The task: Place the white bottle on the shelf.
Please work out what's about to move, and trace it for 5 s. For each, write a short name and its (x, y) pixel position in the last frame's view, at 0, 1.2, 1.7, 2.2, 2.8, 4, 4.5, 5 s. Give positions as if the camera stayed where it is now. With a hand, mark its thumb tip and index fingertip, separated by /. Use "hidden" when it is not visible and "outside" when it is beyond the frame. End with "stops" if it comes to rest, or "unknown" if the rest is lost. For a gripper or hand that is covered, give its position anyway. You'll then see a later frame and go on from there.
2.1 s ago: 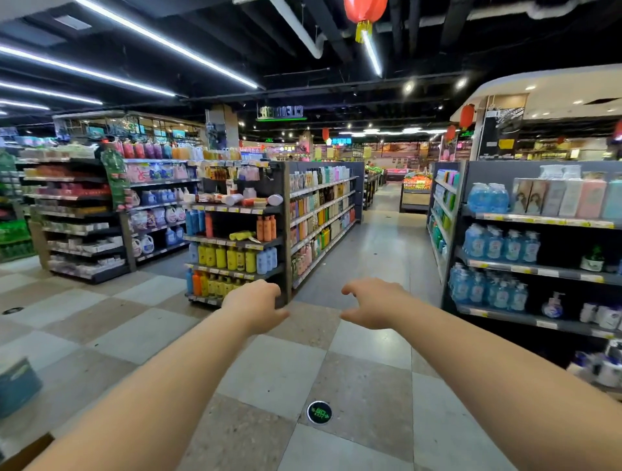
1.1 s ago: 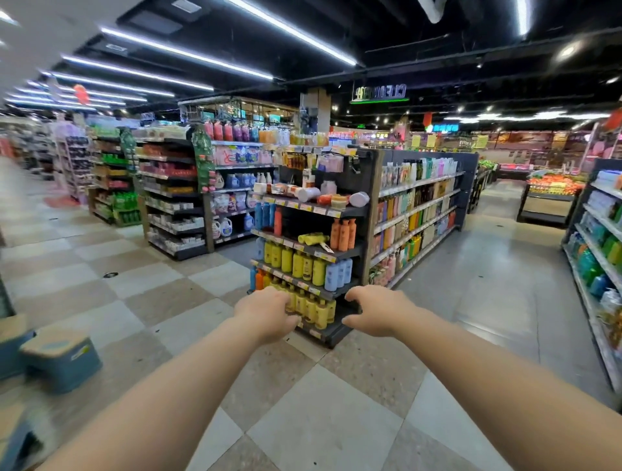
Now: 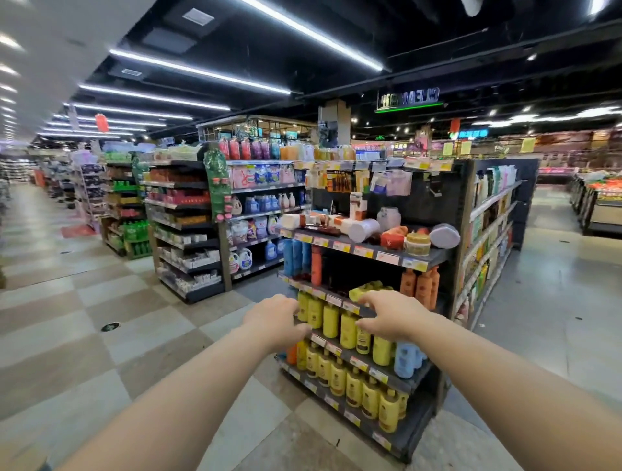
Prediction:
white pump bottle with copper label: (293, 221) (293, 221) (293, 221) (293, 221) (292, 219) (336, 208) stops
left hand: (313, 321)/(300, 307) (278, 232)/(276, 229) (285, 209)/(283, 209) (299, 209)/(293, 206) (299, 218)/(296, 217) (334, 212)/(343, 204) (341, 215)/(347, 203) (329, 233)/(339, 225)
right hand: (354, 319)/(355, 295) (285, 229)/(291, 223) (296, 211)/(299, 209) (307, 213)/(311, 210) (303, 214)/(307, 213) (334, 209)/(345, 201) (339, 212)/(345, 204) (340, 211)/(342, 201)

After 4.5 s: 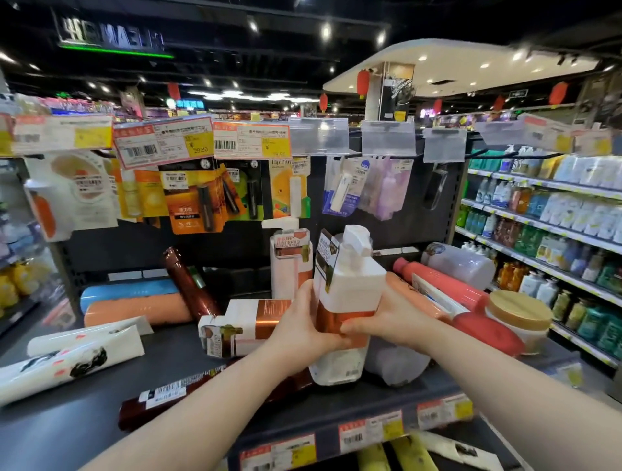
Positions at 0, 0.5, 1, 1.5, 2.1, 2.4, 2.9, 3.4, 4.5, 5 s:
white pump bottle with copper label: (344, 311) (339, 312) (316, 335) (317, 326) stops
pale lavender jar: (398, 359) (398, 359) (398, 359) (398, 359) (398, 359) (394, 329) (399, 324) (366, 306) (376, 306) (378, 306)
left hand: (357, 337)/(333, 275) (296, 404)/(292, 343) (253, 408)/(260, 350) (304, 375)/(303, 365) (436, 365)/(393, 294) (442, 347)/(372, 288) (412, 311)/(377, 292) (353, 263)/(328, 258) (385, 286)/(343, 263) (402, 288)/(382, 254)
right hand: (340, 324)/(336, 284) (340, 319)/(335, 280) (302, 355)/(310, 290) (347, 329)/(354, 286) (409, 336)/(404, 304) (415, 353)/(381, 288) (404, 316)/(379, 285) (361, 260)/(360, 277) (410, 318)/(393, 305) (431, 358)/(387, 329)

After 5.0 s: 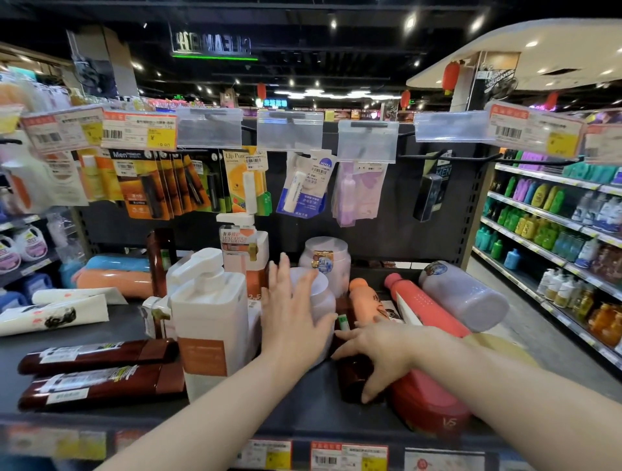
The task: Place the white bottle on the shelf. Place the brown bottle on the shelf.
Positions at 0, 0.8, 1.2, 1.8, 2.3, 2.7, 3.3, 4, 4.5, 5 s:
brown bottle with green sticker: (353, 367) (396, 284) (398, 297) (245, 351) outside outside (106, 287) (47, 275) stops
white tube with black illustration: (51, 315) (51, 315) (51, 315) (51, 315) (51, 315) (51, 315) (51, 315) (50, 312) (36, 305) outside
left hand: (332, 305)/(318, 263) (353, 290)/(368, 313) (404, 316)/(394, 292) (287, 375)/(278, 320) outside outside outside (40, 321)/(56, 305) (27, 307)/(42, 304) outside
right hand: (358, 393)/(326, 348) (407, 258)/(392, 258) (421, 291)/(409, 279) (247, 325)/(251, 289) outside (11, 278)/(46, 247) (99, 288)/(137, 260) (14, 299)/(17, 293) (36, 309)/(35, 310) outside

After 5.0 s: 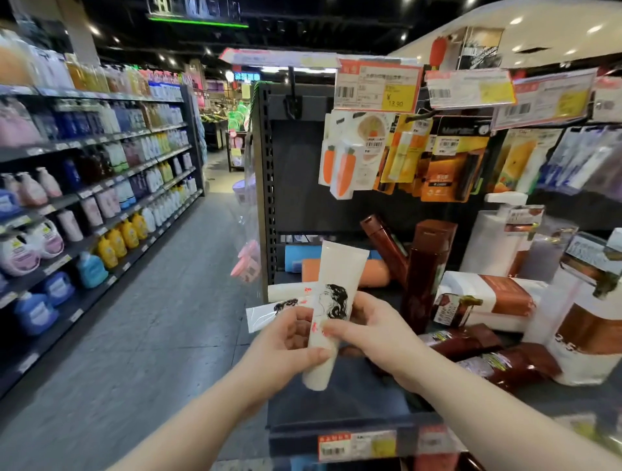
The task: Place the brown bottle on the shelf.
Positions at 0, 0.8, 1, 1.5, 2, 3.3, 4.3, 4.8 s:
brown bottle with yellow sticker: (457, 342) (457, 342) (457, 342) (457, 342) (452, 341) (431, 299) (401, 294) (412, 246)
white tube with black illustration: (330, 313) (297, 340) stops
left hand: (326, 354)/(324, 316) (302, 396)/(311, 362) (305, 399)/(308, 350) (336, 284)/(307, 231) (458, 338)/(445, 306) (411, 295)/(439, 305) (419, 327)/(394, 290) (518, 410)/(470, 341)
right hand: (321, 324)/(319, 303) (287, 379)/(289, 341) (306, 377)/(308, 339) (362, 327)/(361, 308) (437, 307)/(437, 298) (443, 282)/(447, 260) (486, 310)/(480, 301) (481, 318)/(474, 312)

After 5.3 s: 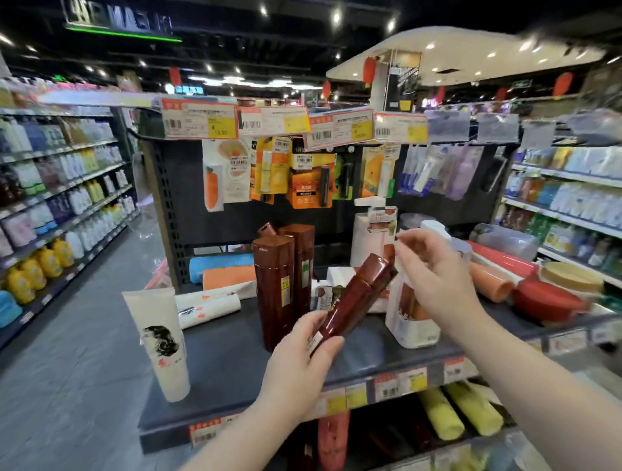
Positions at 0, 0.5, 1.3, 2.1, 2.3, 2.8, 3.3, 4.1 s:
brown bottle with green sticker: (301, 267) (301, 267) (301, 267) (309, 274) (335, 292) (339, 299) (332, 312) (333, 311)
brown bottle with yellow sticker: (352, 304) (304, 308) (276, 316) (274, 318) (276, 318) (280, 318) stops
left hand: (338, 330)/(339, 309) (292, 328)/(292, 304) (293, 367)/(281, 331) (305, 353)/(284, 322) (306, 355)/(287, 322) (310, 362)/(293, 327) stops
right hand: (392, 242)/(389, 236) (290, 328)/(295, 293) (294, 352)/(277, 326) (300, 287)/(303, 263) (329, 304)/(328, 280) (339, 338)/(337, 305) (341, 351)/(332, 315) (343, 354)/(331, 315)

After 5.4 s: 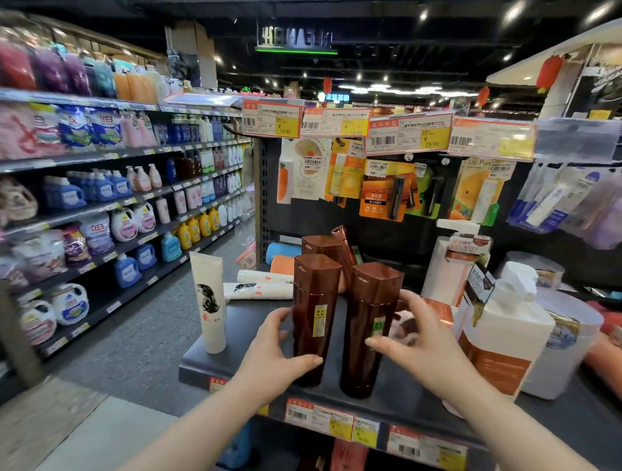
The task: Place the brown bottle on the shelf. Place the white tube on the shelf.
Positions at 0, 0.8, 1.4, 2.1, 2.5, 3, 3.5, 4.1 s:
white tube with black illustration: (210, 301) (210, 301) (204, 305) (258, 303) (273, 308) (266, 311) (227, 292) (227, 292)
white tube with black illustration: (257, 291) (257, 291) (257, 291) (260, 291) (264, 294) (253, 296) (179, 284) (172, 272)
left hand: (321, 353)/(297, 303) (108, 384)/(98, 365) (127, 323)/(124, 309) (241, 293)/(249, 275) (237, 304)/(244, 283) (219, 301)/(235, 284) (133, 281)/(166, 269) (138, 304)/(147, 288)
right hand: (366, 336)/(382, 286) (172, 360)/(157, 338) (181, 338)/(215, 304) (230, 322)/(252, 314) (241, 326)/(272, 316) (235, 328)/(274, 322) (155, 298)/(182, 262) (137, 298)/(146, 278)

